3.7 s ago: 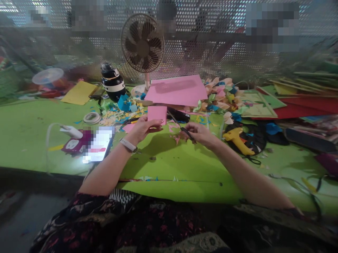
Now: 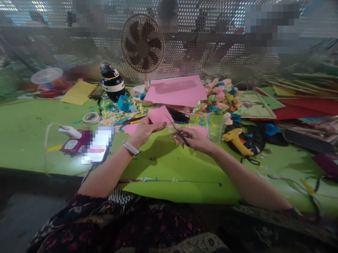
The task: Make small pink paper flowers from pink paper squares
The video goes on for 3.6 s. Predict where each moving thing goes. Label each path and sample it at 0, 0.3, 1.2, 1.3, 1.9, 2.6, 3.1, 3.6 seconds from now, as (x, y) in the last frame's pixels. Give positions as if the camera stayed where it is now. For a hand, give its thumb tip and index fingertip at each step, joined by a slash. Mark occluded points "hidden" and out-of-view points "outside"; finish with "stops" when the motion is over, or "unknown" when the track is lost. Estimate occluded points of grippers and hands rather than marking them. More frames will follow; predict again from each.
small pink paper square: (161, 116) (160, 116) (161, 118) (161, 118) (162, 120) (165, 123) (166, 124) (142, 107)
left hand: (167, 124)/(163, 119) (167, 124)/(163, 119) (168, 126)/(165, 125) (168, 126)/(165, 125) (168, 128)/(166, 127) (172, 132)/(170, 129) (172, 134)/(171, 130) (153, 111)/(149, 108)
right hand: (173, 139)/(173, 138) (173, 139)/(172, 138) (173, 139)/(170, 137) (173, 139)/(171, 137) (173, 140)/(172, 139) (173, 140)/(172, 138) (173, 141)/(173, 138) (171, 146)/(169, 138)

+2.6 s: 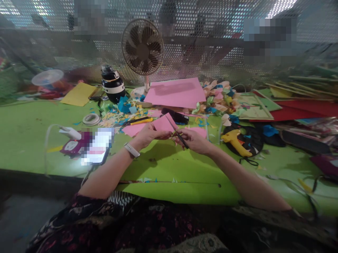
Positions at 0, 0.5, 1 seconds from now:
small pink paper square: (164, 124) (165, 125) (142, 109)
left hand: (171, 133)/(169, 130) (172, 135)/(170, 131) (152, 113)/(149, 110)

